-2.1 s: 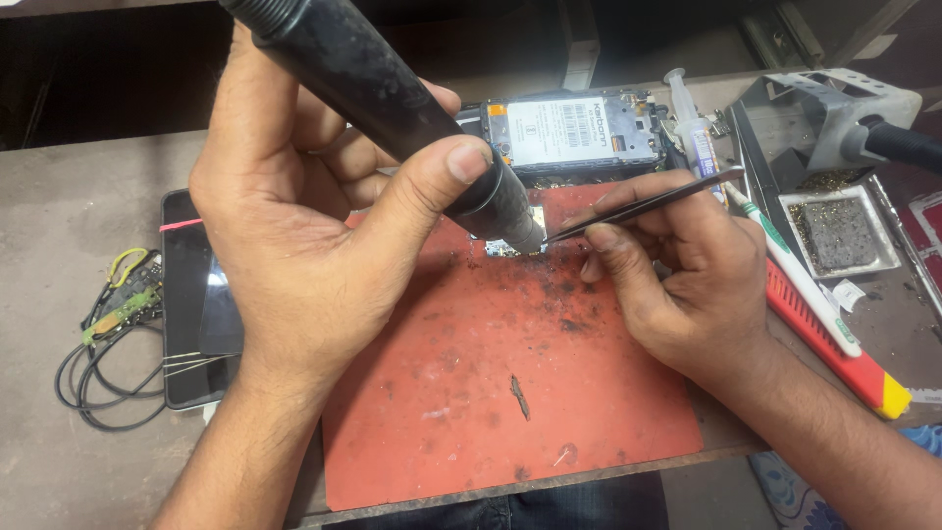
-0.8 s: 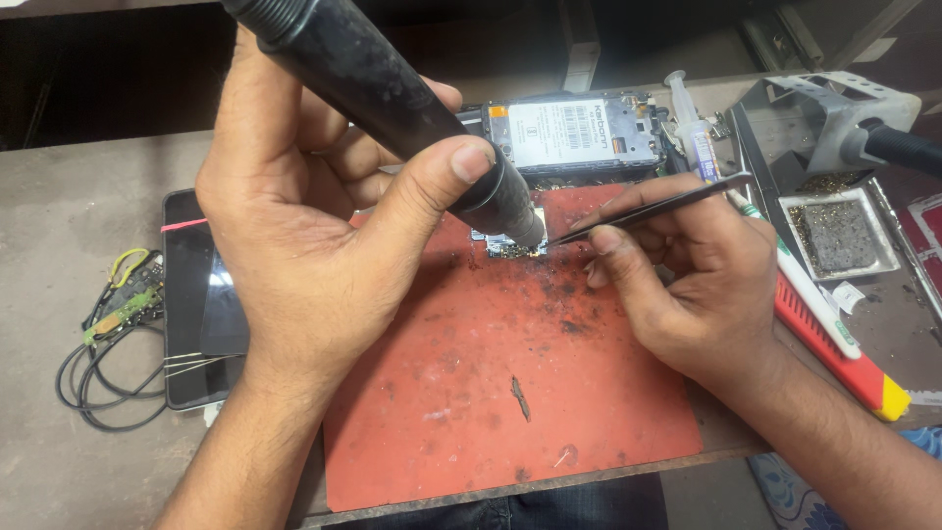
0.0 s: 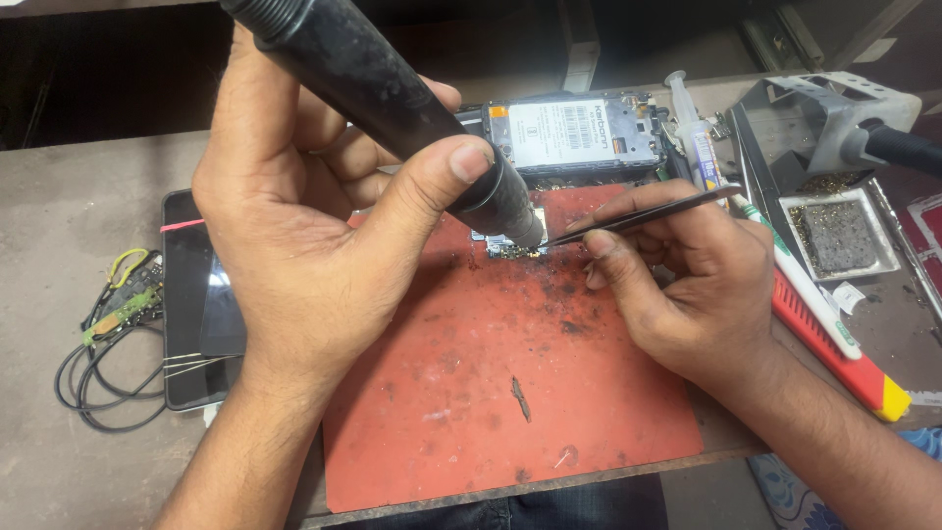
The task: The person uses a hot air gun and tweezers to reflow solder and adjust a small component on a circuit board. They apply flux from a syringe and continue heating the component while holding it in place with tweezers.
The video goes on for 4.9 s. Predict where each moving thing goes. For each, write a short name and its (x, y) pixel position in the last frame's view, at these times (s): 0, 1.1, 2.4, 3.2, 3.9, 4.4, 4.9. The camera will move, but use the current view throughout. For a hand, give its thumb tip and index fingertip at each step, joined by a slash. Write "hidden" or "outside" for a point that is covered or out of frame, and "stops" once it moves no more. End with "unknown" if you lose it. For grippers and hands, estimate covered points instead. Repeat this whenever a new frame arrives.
black hot air gun: (386, 102) (367, 93) (382, 101) (381, 102) (378, 101) (381, 104) (372, 97)
left hand: (472, 139)/outside (454, 127)/outside (461, 135)/outside (458, 135)/(353, 2) (462, 130)/outside (464, 136)/(366, 14) (448, 127)/outside

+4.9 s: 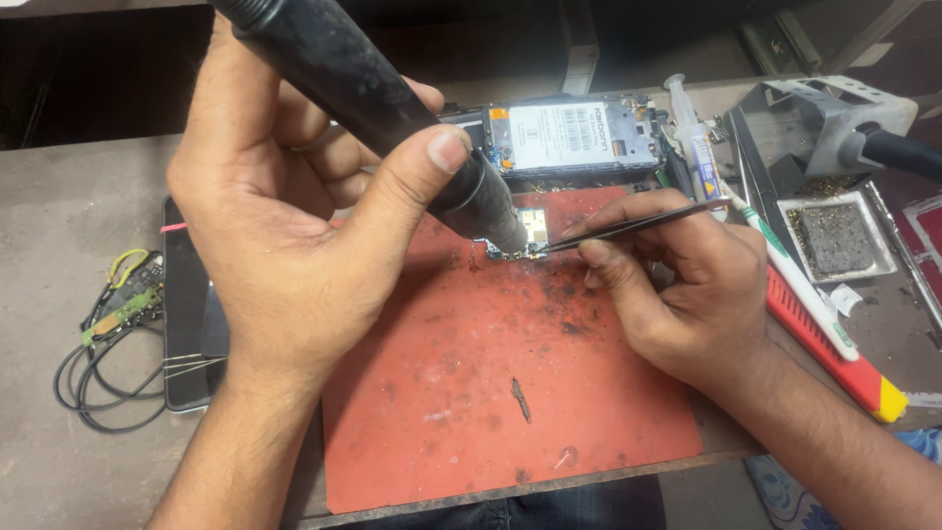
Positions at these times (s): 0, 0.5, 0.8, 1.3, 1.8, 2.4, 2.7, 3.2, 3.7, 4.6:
black hot air gun: (369, 97) (371, 98) (363, 93) (348, 89) (363, 93) (371, 101) (376, 106) (368, 101) (363, 98) (355, 96)
metal tweezers: (636, 225) (636, 225) (653, 210) (664, 200) (665, 196) (663, 197) (663, 197) (662, 198) (663, 197) hidden
left hand: (445, 127)/outside (449, 130)/outside (438, 122)/outside (429, 119)/(318, 0) (436, 137)/(321, 10) (455, 130)/outside (449, 139)/outside (446, 128)/outside stops
right hand: (592, 242)/(598, 222) (591, 243)/(597, 223) (607, 228)/(616, 206) (613, 222)/(629, 195) stops

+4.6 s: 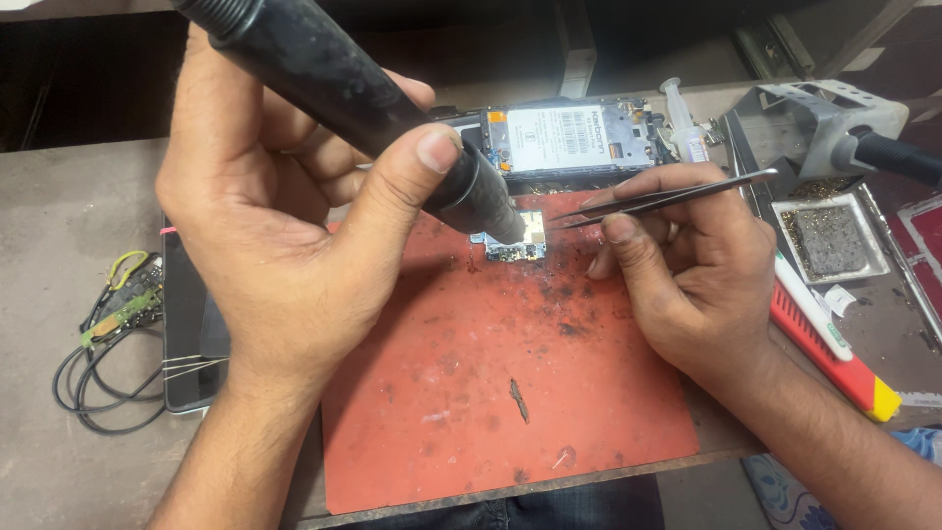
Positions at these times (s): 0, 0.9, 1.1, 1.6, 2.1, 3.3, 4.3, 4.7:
black hot air gun: (355, 97) (365, 104) (366, 106) (317, 76) (314, 76) (317, 78) (310, 80) (299, 75)
metal tweezers: hidden (662, 201) (662, 201) (659, 200) (650, 202) (712, 182) (634, 242) (634, 242)
left hand: (439, 126)/outside (443, 135)/(342, 19) (442, 128)/(328, 0) (385, 85)/outside (388, 88)/outside (412, 89)/(288, 8) (363, 131)/(296, 70) (367, 122)/(264, 35)

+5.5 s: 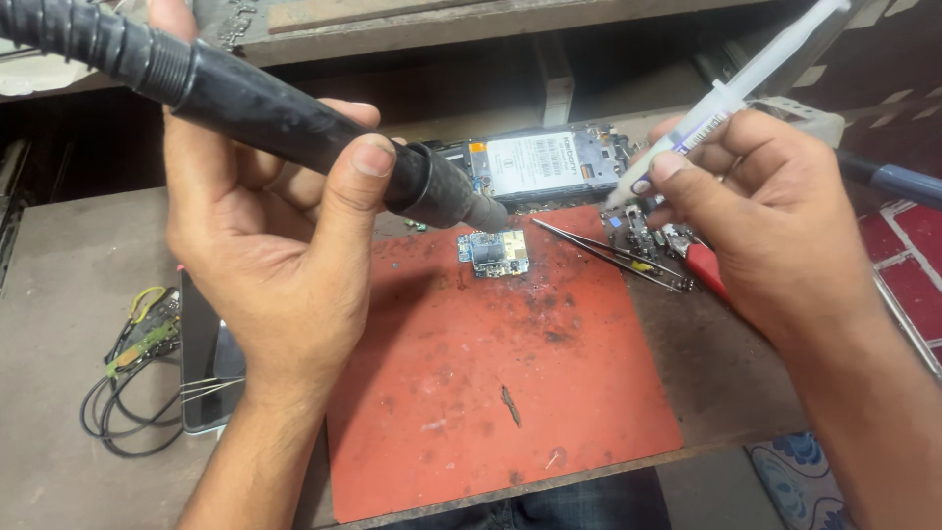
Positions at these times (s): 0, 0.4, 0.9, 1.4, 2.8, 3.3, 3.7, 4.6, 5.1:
flux syringe: (704, 121) (616, 154) (603, 173) (592, 187) (587, 182) (582, 182) (575, 184) (576, 192) (582, 186)
left hand: (372, 139)/(176, 21) (370, 147)/(193, 30) (370, 141)/(210, 25) (369, 135)/(241, 37) (367, 138)/(237, 34) (364, 134)/(241, 46) (365, 139)/(220, 33) (364, 136)/(209, 26) (366, 135)/(211, 25)
right hand: (661, 164)/(658, 141) (593, 191)/(734, 34) (577, 208)/(710, 76) (555, 227)/(679, 95) (559, 219)/(671, 91) (543, 219)/(658, 88) (540, 222)/(654, 100) (535, 232)/(650, 99) (545, 225)/(660, 98)

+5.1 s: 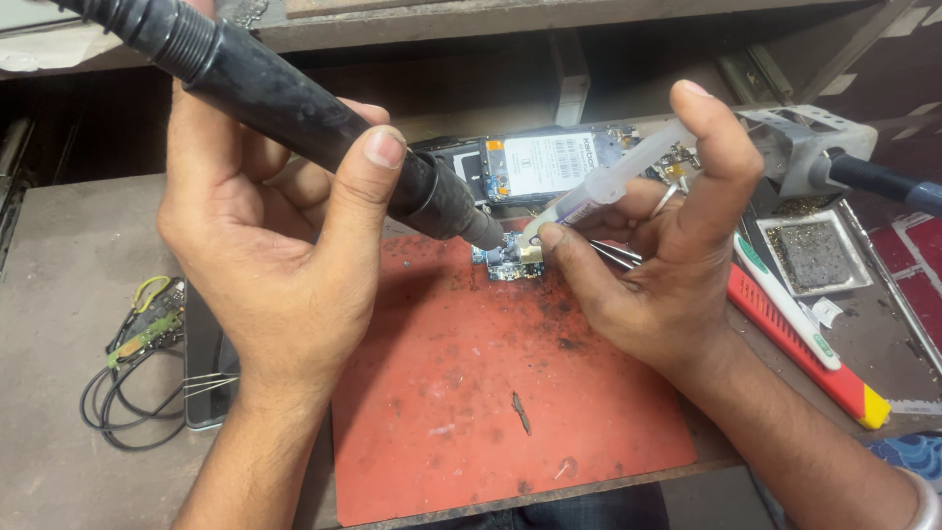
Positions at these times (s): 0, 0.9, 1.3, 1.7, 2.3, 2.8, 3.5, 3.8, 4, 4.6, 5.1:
metal tweezers: (617, 255) (617, 255) (617, 255) (617, 255) (617, 255) (617, 255) (603, 217) (619, 156) (592, 200) (614, 206) (593, 215)
flux syringe: (598, 188) (598, 185) (607, 185) (602, 189) (687, 98) (675, 167) (652, 146) stops
left hand: (375, 129)/(217, 9) (382, 132)/(221, 7) (380, 134)/(213, 7) (381, 133)/(216, 10) (384, 134)/(232, 13) (382, 128)/(222, 15) (381, 123)/(264, 45) (376, 131)/(257, 33) (374, 135)/(261, 38) (376, 127)/(282, 59) (376, 136)/(277, 57)
right hand: (555, 227)/(684, 99) (557, 226)/(687, 89) (562, 228)/(693, 86) (554, 230)/(678, 91) (679, 151)/(736, 30) (691, 207)/(707, 165) (611, 226)/(628, 216) (611, 175)/(622, 126) (588, 203)/(595, 162) (613, 206)/(640, 171) (598, 219)/(602, 190)

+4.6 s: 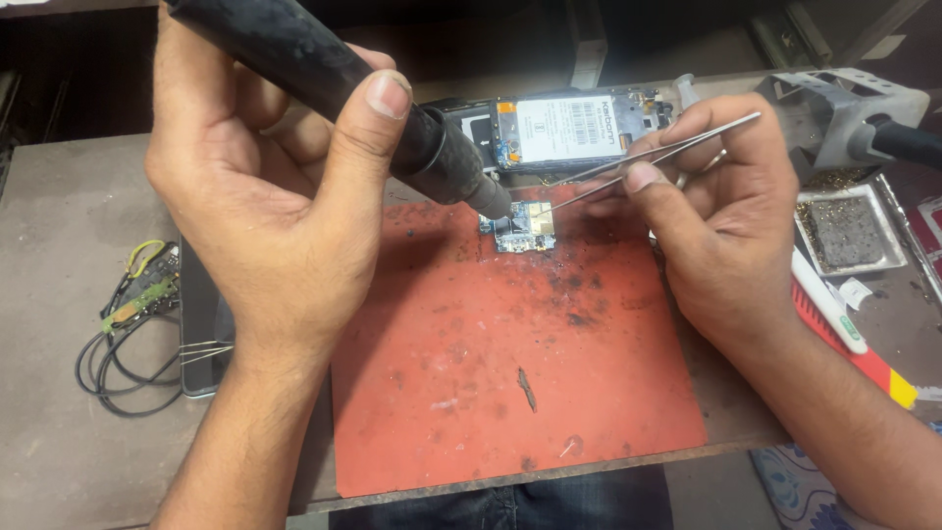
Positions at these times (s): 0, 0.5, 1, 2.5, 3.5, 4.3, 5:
black hot air gun: (319, 74) (323, 75) (319, 75) (343, 85) stops
metal tweezers: (655, 159) (630, 172) stops
left hand: (384, 71)/outside (385, 81)/outside (384, 78)/outside (406, 88)/outside (419, 87)/outside (409, 87)/outside (410, 92)/outside
right hand: (638, 172)/(671, 133) (621, 186)/(627, 155) (617, 190)/(627, 164) stops

